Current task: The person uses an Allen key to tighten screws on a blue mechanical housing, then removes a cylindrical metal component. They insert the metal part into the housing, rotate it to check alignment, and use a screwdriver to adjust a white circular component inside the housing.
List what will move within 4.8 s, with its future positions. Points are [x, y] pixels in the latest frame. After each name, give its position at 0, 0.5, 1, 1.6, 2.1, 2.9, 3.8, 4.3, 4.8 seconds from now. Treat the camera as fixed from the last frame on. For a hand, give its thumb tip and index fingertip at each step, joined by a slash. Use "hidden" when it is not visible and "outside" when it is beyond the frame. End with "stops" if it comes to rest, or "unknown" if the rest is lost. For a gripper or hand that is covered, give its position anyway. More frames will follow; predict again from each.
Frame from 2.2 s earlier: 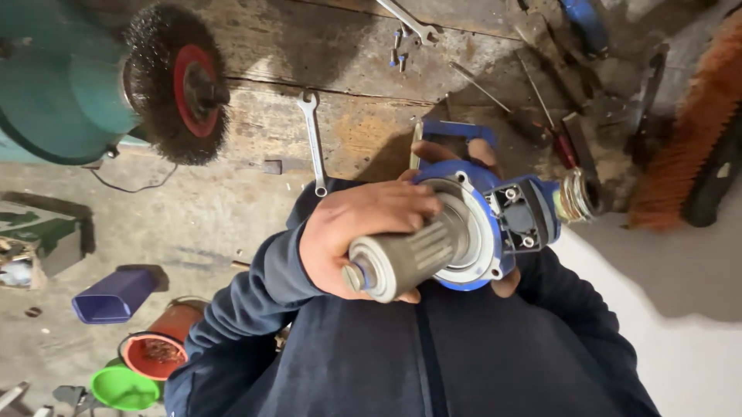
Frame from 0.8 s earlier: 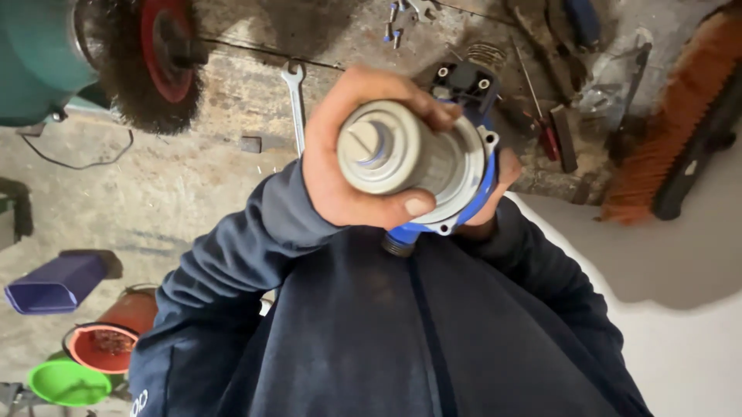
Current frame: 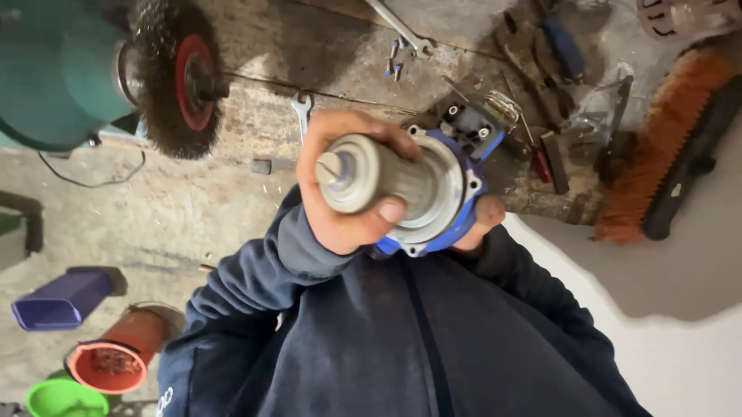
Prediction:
blue pump head with metal rotor cylinder: [423, 185] [427, 196] [418, 216] [391, 195] [370, 186] [356, 194] [370, 199] [366, 175] [361, 182]
left hand: [399, 205]/[373, 138] [364, 212]/[348, 139] [353, 227]/[346, 155] [308, 227]/[305, 146] [298, 198]/[294, 139] [314, 223]/[317, 169] [324, 222]/[324, 171] [320, 181]/[323, 153] [305, 186]/[315, 162]
right hand: [494, 196]/[473, 144] [500, 220]/[503, 152] [485, 268]/[495, 206] [453, 234]/[430, 156] [392, 244]/[412, 124] [363, 247]/[376, 139] [380, 252]/[389, 142] [399, 179]/[402, 134] [388, 206]/[390, 134]

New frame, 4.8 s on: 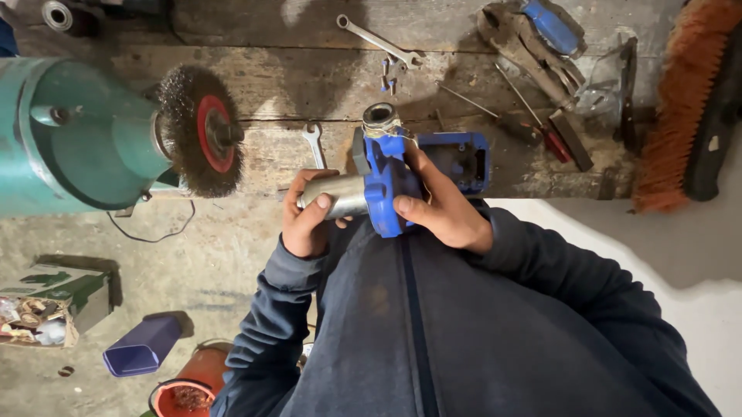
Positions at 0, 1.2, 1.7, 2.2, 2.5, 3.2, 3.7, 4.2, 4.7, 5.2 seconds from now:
blue pump head with metal rotor cylinder: [373, 188] [408, 197] [343, 161] [290, 168] [270, 119] [241, 47] [241, 58] [230, 37] [224, 44] hidden
blue motor housing with white insert: [454, 160] [454, 160] [454, 160] [454, 160] [454, 160] [454, 160] [454, 160] [454, 160] [454, 160] [463, 136]
left hand: [324, 198]/[332, 177] [415, 252]/[395, 201] [305, 155]/[310, 116] [266, 151]/[285, 111] [224, 134]/[264, 66] [227, 81]/[231, 47] [258, 74]/[201, 58] [266, 33]/[204, 3] [270, 71]/[206, 29] [402, 137]/[386, 121]
right hand: [398, 204]/[395, 140] [482, 181]/[415, 152] [449, 205]/[411, 135] [420, 212]/[412, 131] [509, 156]/[511, 131] [486, 165]/[485, 153] [481, 161]/[479, 149] [484, 159]/[483, 149] [464, 187]/[464, 167] [461, 207]/[460, 171]

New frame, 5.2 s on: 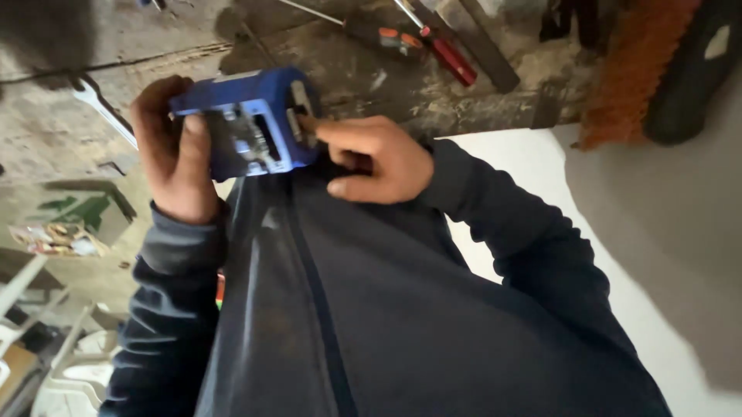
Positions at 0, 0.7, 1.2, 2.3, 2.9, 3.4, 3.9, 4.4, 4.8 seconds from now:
blue motor housing with white insert: [246, 123] [264, 155] [256, 164] [212, 104] [185, 136] [177, 140] [193, 123] [177, 143] [167, 144]
red-handled screwdriver: [429, 35] [429, 35] [429, 35] [429, 35] [429, 35] [429, 35] outside outside [326, 143]
black and orange screwdriver: [350, 25] [350, 25] [350, 25] [350, 25] [350, 25] outside outside stops
left hand: [197, 120]/[178, 88] [197, 144]/[210, 102] [208, 147]/[204, 108] [198, 109]/[175, 51] [169, 161]/[136, 132] [180, 149]/[148, 135] [190, 100]/[146, 90] [147, 171]/[104, 137] [233, 188]/[114, 90]
right hand: [333, 185]/[316, 134] [350, 217]/[291, 164] [321, 210]/[315, 175] [293, 122]/[303, 86] [265, 112]/[260, 90] [355, 16]/outside [423, 0]/outside [447, 40]/outside [333, 165]/[325, 138]

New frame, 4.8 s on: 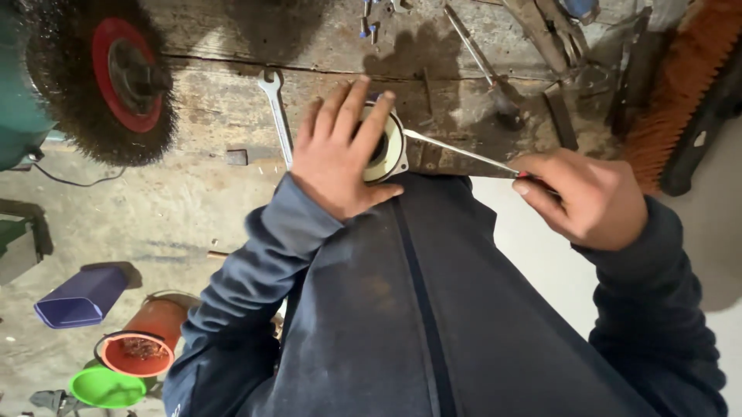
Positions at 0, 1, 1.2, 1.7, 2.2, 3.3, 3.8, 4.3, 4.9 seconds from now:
blue motor housing with white insert: [373, 141] [364, 159] [366, 157] [377, 155] [376, 156] [377, 151] [377, 152] [370, 157] [368, 161]
red-handled screwdriver: [510, 170] [494, 178] [492, 178] [475, 178] [497, 180] [517, 172] [496, 172] [478, 168] [470, 175]
left hand: [396, 190]/[387, 92] [366, 199]/[392, 128] [369, 196]/[389, 134] [373, 191]/[403, 121] [373, 190]/[402, 130] [368, 191]/[400, 127] [371, 189]/[401, 129] [361, 196]/[395, 131] [364, 197]/[394, 132]
right hand: [521, 185]/[521, 166] [515, 201]/[508, 183] [509, 203]/[502, 180] [488, 217]/[492, 201] [526, 209]/[507, 187] [514, 193]/[516, 178] [513, 194]/[504, 178] [480, 183]/[479, 169] [474, 187]/[475, 172]

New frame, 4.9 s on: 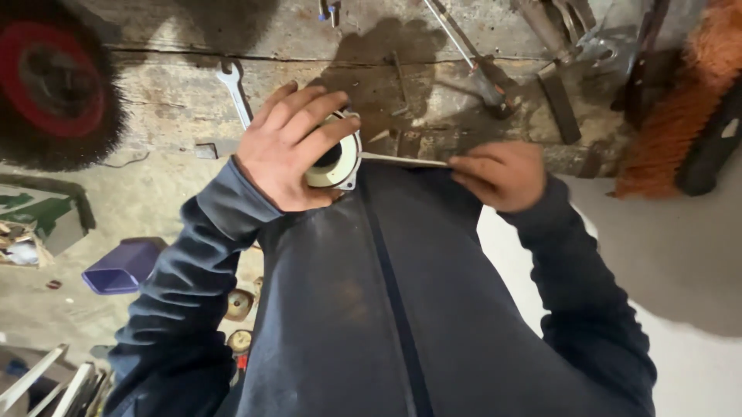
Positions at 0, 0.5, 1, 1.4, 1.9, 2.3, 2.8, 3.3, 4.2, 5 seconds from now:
red-handled screwdriver: [448, 164] [453, 209] [435, 200] [427, 202] [402, 195] [440, 189] [445, 185] [439, 197] [471, 196] [458, 201]
left hand: [332, 189]/[353, 120] [336, 184]/[341, 114] [339, 182]/[328, 110] [342, 187]/[328, 109] [341, 185]/[327, 109] [342, 180]/[330, 109] [346, 180]/[340, 112] [351, 185]/[343, 116] [305, 114]/[324, 107] [315, 127]/[333, 125]
right hand: [456, 175]/[455, 160] [470, 228]/[461, 207] [449, 228]/[450, 207] [462, 226]/[436, 204] [432, 221]/[424, 200] [455, 215]/[446, 193] [457, 200]/[449, 187] [446, 217]/[442, 197] [472, 206]/[471, 205] [458, 206]/[458, 205]

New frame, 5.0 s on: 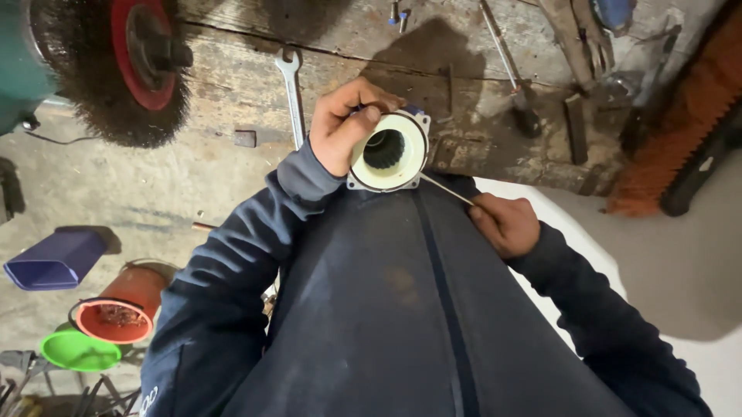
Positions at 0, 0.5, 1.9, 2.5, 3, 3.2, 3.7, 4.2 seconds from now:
blue motor housing with white insert: [388, 149] [384, 140] [418, 127] [431, 132] [419, 120] [414, 113] [382, 100] [356, 92]
red-handled screwdriver: [473, 205] [468, 193] [505, 175] [505, 161] [510, 123] [515, 123] [507, 118] [508, 116]
left hand: [373, 112]/[386, 114] [367, 87]/[386, 94] [422, 140]/[424, 87] [442, 149]/[455, 85] [425, 156]/[462, 73] [411, 156]/[444, 63] [364, 139]/[365, 23] [356, 101]/[310, 36]
right hand: [473, 210]/[472, 209] [467, 200]/[466, 197] [507, 193]/[511, 183] [497, 175]/[506, 162] [507, 140]/[521, 117] [510, 135]/[523, 119] [506, 134]/[516, 121] [508, 134]/[517, 120]

